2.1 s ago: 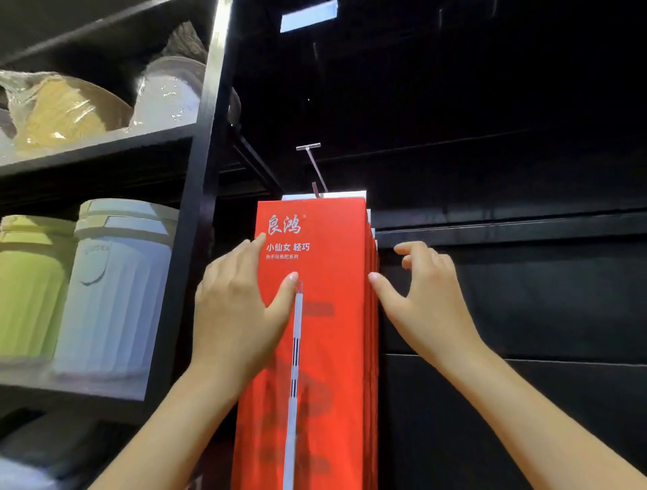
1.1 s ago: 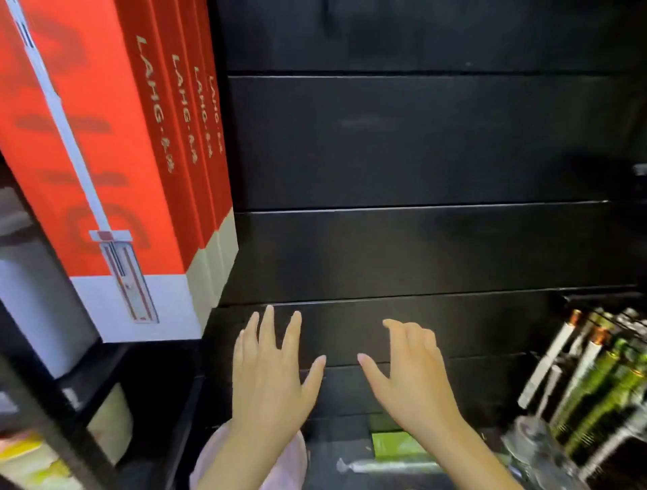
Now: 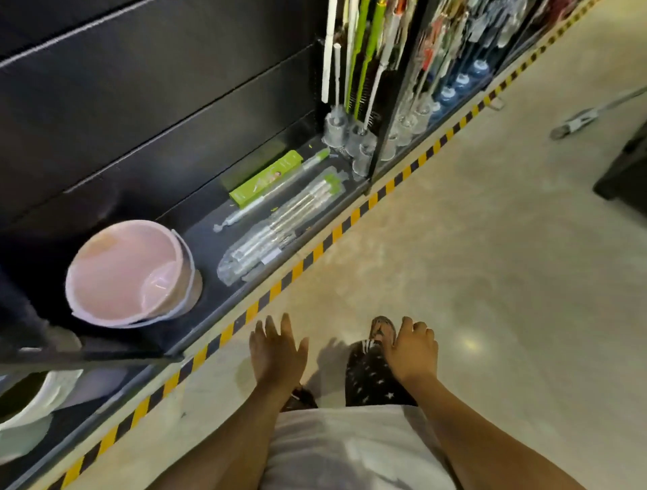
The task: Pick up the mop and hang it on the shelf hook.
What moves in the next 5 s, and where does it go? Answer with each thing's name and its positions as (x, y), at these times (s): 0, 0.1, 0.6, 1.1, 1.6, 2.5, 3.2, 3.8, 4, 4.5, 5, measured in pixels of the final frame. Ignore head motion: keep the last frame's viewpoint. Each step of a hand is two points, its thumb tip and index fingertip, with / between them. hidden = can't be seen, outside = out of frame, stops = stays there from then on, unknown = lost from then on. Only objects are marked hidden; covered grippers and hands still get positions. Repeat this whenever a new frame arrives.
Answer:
white sponge mop with steel pole: (629, 98) (629, 98) (629, 98) (629, 98) (629, 98) (629, 98) (629, 98) (629, 98) (629, 98) outside outside
left hand: (306, 333)/(284, 312) (336, 320)/(315, 298) (475, 288)/(454, 264) (554, 263)/(532, 243) (623, 194)/(609, 176) outside outside outside outside outside outside
right hand: (386, 331)/(404, 321) (413, 327)/(431, 317) (551, 318)/(562, 313) (604, 305)/(617, 306) outside outside outside outside outside outside outside

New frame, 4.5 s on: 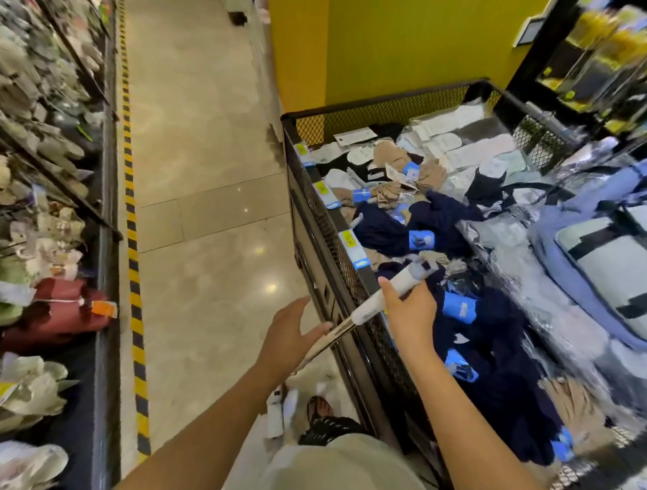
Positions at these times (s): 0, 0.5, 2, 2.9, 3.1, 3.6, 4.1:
white sponge mop with steel pole: (332, 335) (294, 319) hidden hidden hidden hidden hidden
left hand: (328, 323)/(307, 293) (305, 315)/(282, 288) unknown
right hand: (382, 277)/(395, 286) (322, 269)/(335, 269) unknown

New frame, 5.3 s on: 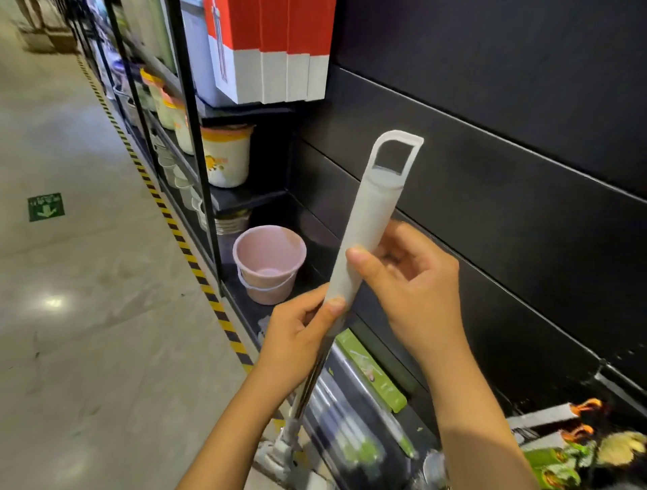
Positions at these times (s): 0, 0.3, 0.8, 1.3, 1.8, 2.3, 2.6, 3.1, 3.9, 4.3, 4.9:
white sponge mop with steel pole: (315, 372) (339, 326) (385, 253) (458, 143) outside outside outside outside (598, 34) (595, 25) (557, 75)
left hand: (340, 295)/(357, 293) (355, 230)/(364, 242) (409, 98)/(432, 117) outside outside outside outside outside outside outside outside
right hand: (347, 253)/(358, 225) (349, 180)/(355, 154) outside outside unknown

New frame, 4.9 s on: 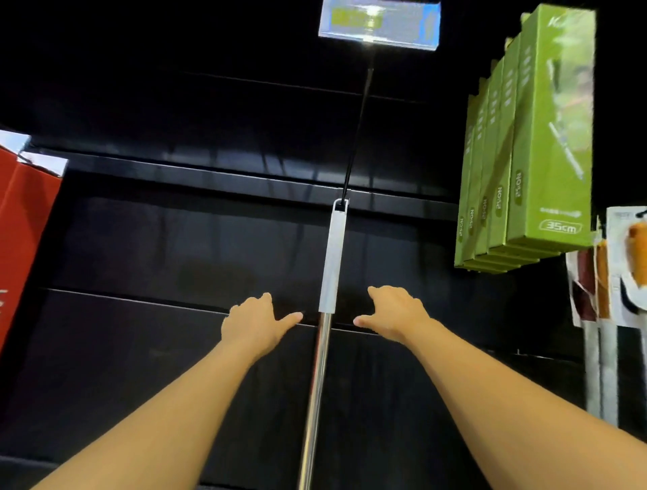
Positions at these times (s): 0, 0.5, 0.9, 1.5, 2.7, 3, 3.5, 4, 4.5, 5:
left hand: (300, 316)/(270, 307) outside outside unknown
right hand: (355, 320)/(373, 304) outside unknown

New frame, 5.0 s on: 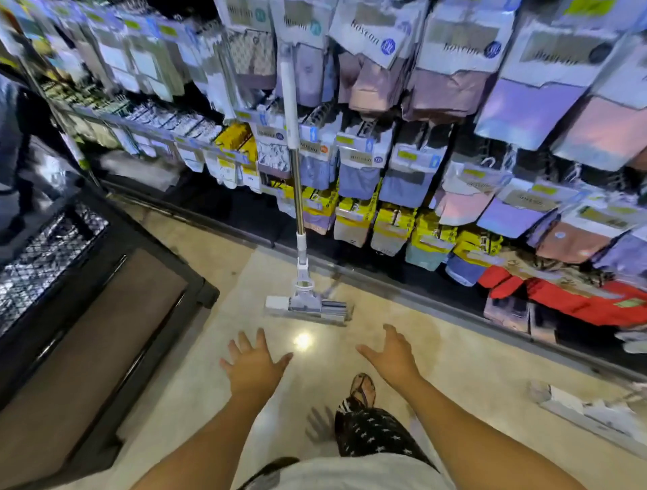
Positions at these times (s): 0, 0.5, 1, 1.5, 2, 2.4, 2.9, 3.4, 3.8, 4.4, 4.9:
white sponge mop with grey loop handle: (297, 197) (297, 197) (297, 197) (311, 210) (320, 239) (352, 264) (441, 438) outside outside outside hidden
left hand: (294, 342)/(260, 321) (301, 290)/(275, 274) (255, 223)/(238, 212) (259, 210)/(248, 202) (302, 183)/(306, 176) (349, 244)/(354, 235) outside unknown
right hand: (359, 339)/(387, 322) (359, 295)/(386, 289) (285, 126)/(305, 125) (280, 101)/(287, 106) (290, 147)/(298, 146) (341, 204)/(349, 192) outside unknown

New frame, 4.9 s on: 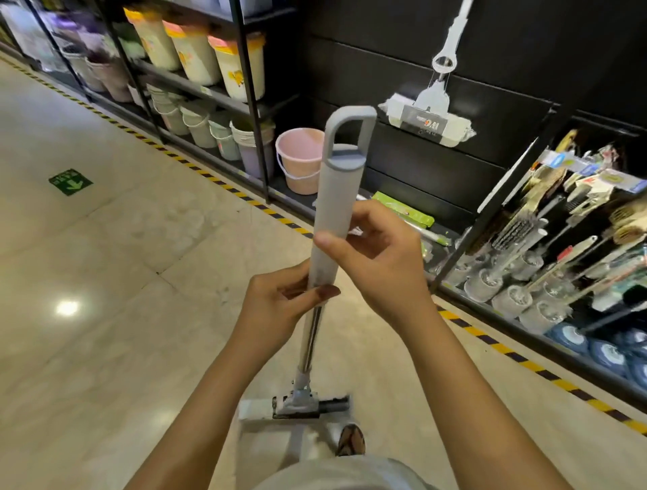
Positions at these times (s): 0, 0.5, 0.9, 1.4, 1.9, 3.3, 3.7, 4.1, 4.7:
white sponge mop with grey loop handle: (311, 328) (374, 213) (363, 159) (343, 88) outside outside outside outside outside
left hand: (335, 288)/(338, 267) (381, 179)/(386, 164) (374, 111)/(377, 97) (369, 25)/(376, 13) outside outside outside outside outside
right hand: (314, 235)/(330, 209) (367, 123)/(371, 109) (365, 54)/(372, 44) outside outside outside outside outside outside

